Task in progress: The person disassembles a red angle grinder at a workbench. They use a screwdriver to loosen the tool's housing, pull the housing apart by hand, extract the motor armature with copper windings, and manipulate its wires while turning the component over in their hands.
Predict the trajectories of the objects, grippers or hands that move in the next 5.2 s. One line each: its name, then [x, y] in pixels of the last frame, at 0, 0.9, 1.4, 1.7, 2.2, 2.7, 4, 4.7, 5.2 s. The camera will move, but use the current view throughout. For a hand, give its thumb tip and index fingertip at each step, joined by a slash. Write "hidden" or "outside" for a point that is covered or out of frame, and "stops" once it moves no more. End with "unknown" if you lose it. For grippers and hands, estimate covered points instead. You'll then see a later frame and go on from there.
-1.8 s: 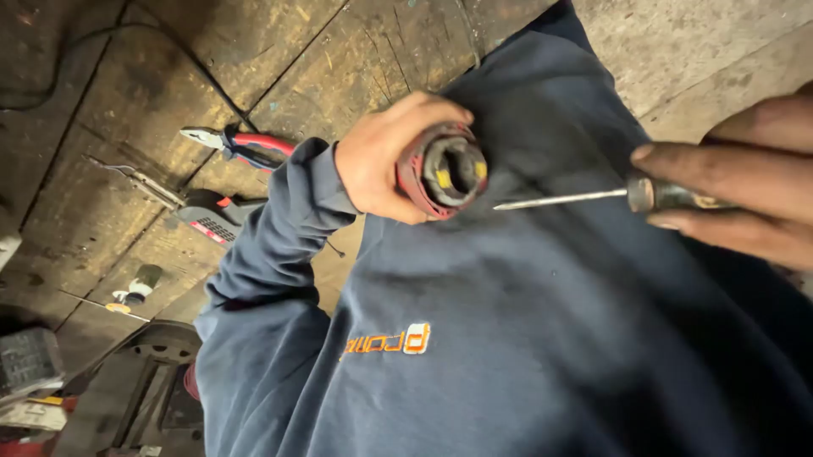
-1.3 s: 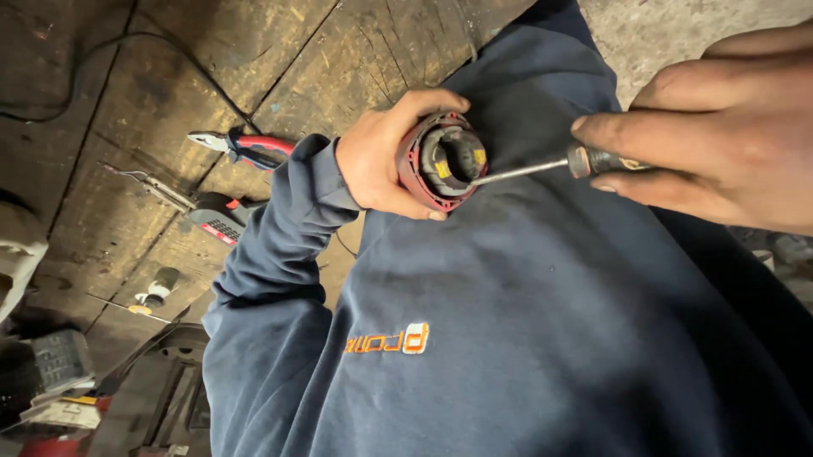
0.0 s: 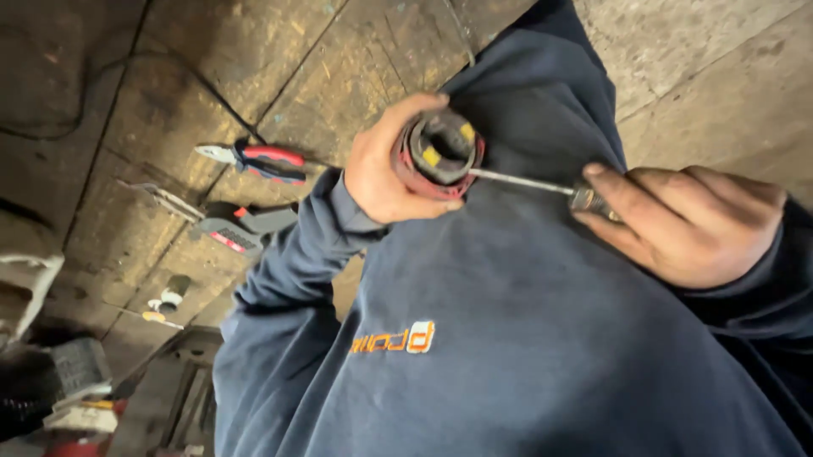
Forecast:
red angle grinder housing: [434, 157] [432, 167] [434, 174] [458, 185] [453, 176] [462, 183] [462, 179] [469, 155] [511, 151]
black-handled screwdriver: [563, 190] outside stops
metal motor stator with yellow tape: [446, 143] [446, 158] [463, 159] [496, 170] [492, 166] [502, 168] [506, 170] [510, 140] [540, 132]
left hand: [454, 204]/[436, 100] [454, 228]/[423, 106] [461, 231]/[444, 112] [474, 237]/[474, 123] [466, 232]/[469, 106] [476, 242]/[480, 107] [476, 228]/[489, 114] [497, 212]/[479, 88] [551, 197]/[548, 72]
right hand: [593, 208]/[599, 174] [445, 40]/outside [451, 193]/[480, 138] [480, 199]/[524, 146] [498, 200]/[514, 133] [503, 197]/[529, 144] [512, 203]/[547, 152] [493, 187]/[517, 112] [537, 161]/[551, 118]

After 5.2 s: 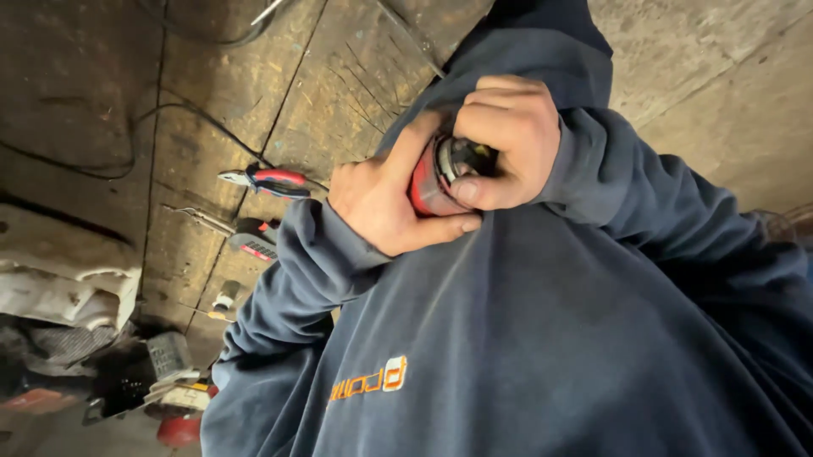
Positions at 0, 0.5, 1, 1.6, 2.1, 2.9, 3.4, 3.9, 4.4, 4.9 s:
red angle grinder housing: [429, 182] [449, 181] [448, 179] [441, 169] [440, 166] [440, 171] [441, 172] [430, 167] [451, 154] [450, 163]
metal motor stator with yellow tape: [464, 159] [485, 159] [487, 162] [482, 155] [481, 149] [481, 157] [481, 155] [466, 152] [483, 141] [490, 148]
left hand: [474, 221]/[437, 112] [484, 228]/[451, 116] [478, 227]/[450, 117] [471, 220]/[452, 120] [470, 210]/[445, 116] [473, 221]/[444, 127] [473, 220]/[439, 119] [470, 216]/[432, 116] [491, 203]/[458, 86] [488, 214]/[456, 105]
right hand: [457, 189]/[481, 143] [478, 189]/[494, 138] [479, 192]/[500, 138] [475, 183]/[499, 136] [475, 175]/[497, 131] [482, 187]/[501, 145] [490, 184]/[506, 136] [467, 195]/[476, 129] [483, 170]/[505, 128] [489, 175]/[515, 132]

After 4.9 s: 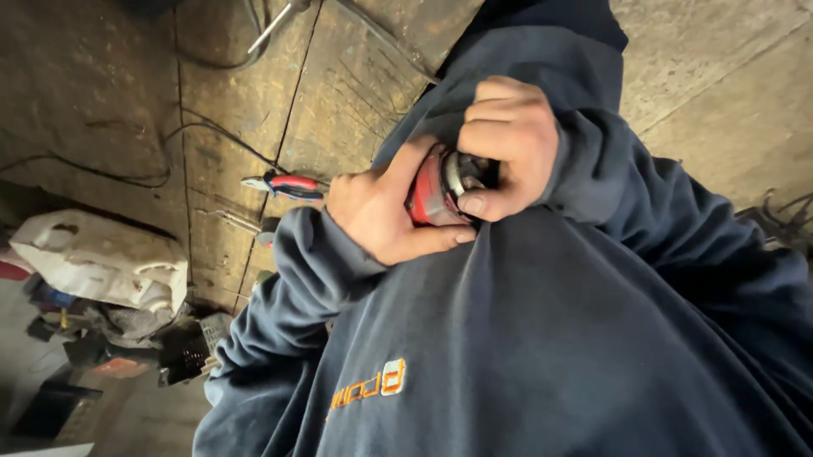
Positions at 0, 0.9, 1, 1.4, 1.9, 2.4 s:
red angle grinder housing: [427, 188] [419, 196] [419, 190] [413, 191] [394, 189] [360, 167]
metal motor stator with yellow tape: [466, 173] [459, 186] [457, 180] [447, 171] [428, 177] [394, 148]
left hand: [465, 235]/[431, 132] [453, 244]/[428, 142] [450, 235]/[428, 135] [447, 234]/[416, 134] [427, 237]/[401, 136] [400, 216]/[353, 114]
right hand: [464, 199]/[492, 155] [454, 212]/[482, 162] [451, 210]/[473, 158] [449, 193]/[463, 138] [427, 206]/[467, 147] [406, 183]/[413, 113]

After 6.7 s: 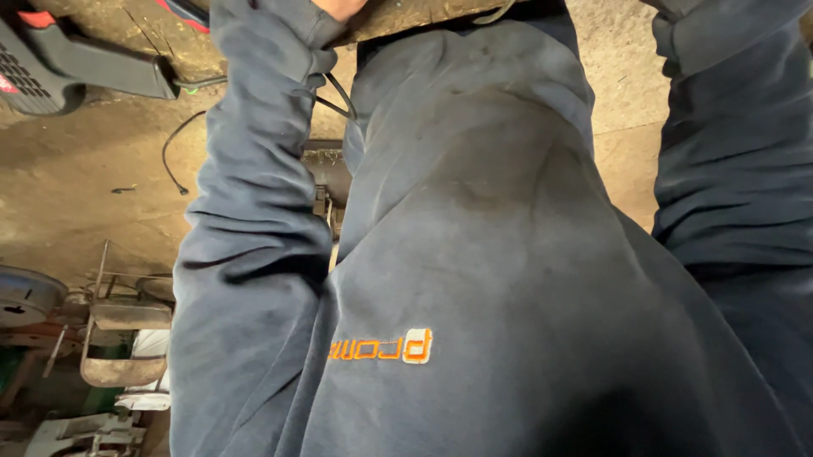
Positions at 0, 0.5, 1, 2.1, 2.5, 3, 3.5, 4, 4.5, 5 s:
red angle grinder housing: hidden hidden [466, 13] [484, 163] [446, 190] [464, 189] [453, 174] [463, 176] [455, 171] [456, 161]
metal motor stator with yellow tape: hidden hidden hidden [613, 194] [514, 300] [542, 307] [521, 292] [518, 296] [522, 286] [527, 264]

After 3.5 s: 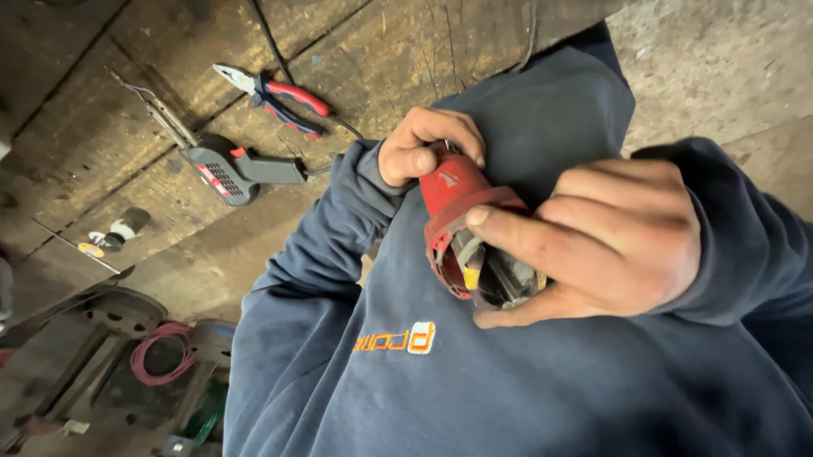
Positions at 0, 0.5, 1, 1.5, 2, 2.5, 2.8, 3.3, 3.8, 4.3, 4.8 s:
red angle grinder housing: [460, 197] [467, 197] [465, 195] [466, 188] [458, 195] [453, 187] [462, 179] [466, 180] [470, 173] [466, 180] [500, 151]
metal motor stator with yellow tape: [497, 270] [496, 274] [505, 269] [509, 253] [493, 264] [491, 258] [504, 246] [528, 242] [539, 232] [537, 231] [620, 112]
left hand: [425, 161]/[474, 160] [430, 158]/[479, 158] [425, 141]/[458, 148] [417, 126]/[455, 144] [433, 147]/[449, 141] [434, 140]/[449, 137] [451, 121]/[460, 117] [447, 120]/[448, 110] [430, 115]/[440, 100] [432, 135]/[440, 129] [422, 148]/[430, 135]
right hand: [490, 298]/[486, 213] [493, 295]/[489, 226] [498, 301]/[491, 217] [498, 291]/[497, 202] [487, 298]/[483, 216] [476, 290]/[479, 210] [486, 275]/[493, 195] [522, 275]/[519, 199] [529, 267]/[537, 186] [540, 274]/[536, 187] [606, 158]/[611, 84]

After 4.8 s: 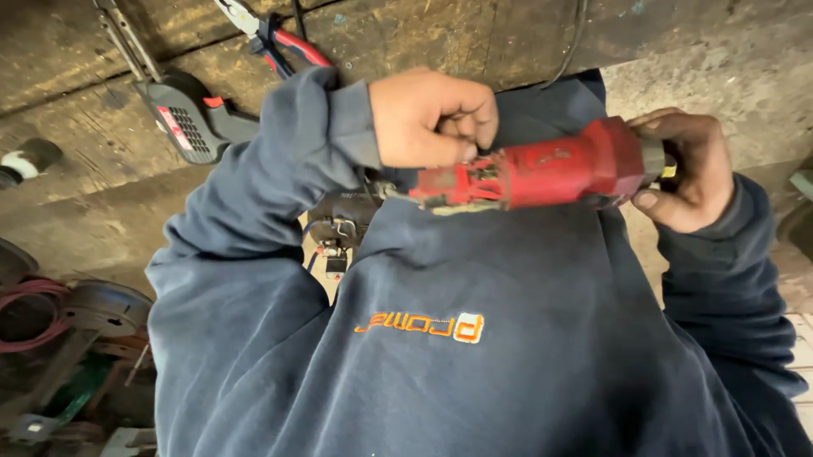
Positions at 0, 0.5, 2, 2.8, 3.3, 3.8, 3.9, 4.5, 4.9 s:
red angle grinder housing: [540, 174] [550, 172] [569, 196] [564, 174] [578, 171] [580, 177] [579, 177] [581, 183] [573, 174]
metal motor stator with yellow tape: [654, 161] [662, 161] [683, 191] [665, 154] [673, 145] [670, 158] [670, 159] [675, 163] [659, 155]
left hand: [467, 156]/[478, 144] [452, 217]/[486, 166] [457, 240]/[511, 174] [483, 226]/[495, 185] [479, 189]/[508, 183] [489, 209]/[519, 183] [485, 204]/[515, 183] [474, 213]/[512, 188] [477, 207]/[516, 185]
right hand: [630, 200]/[651, 133] [634, 190]/[667, 141] [655, 221]/[672, 154] [642, 191]/[644, 131] [654, 189]/[661, 117] [668, 199]/[657, 128] [670, 201]/[659, 131] [667, 178]/[657, 127] [669, 198]/[645, 126]

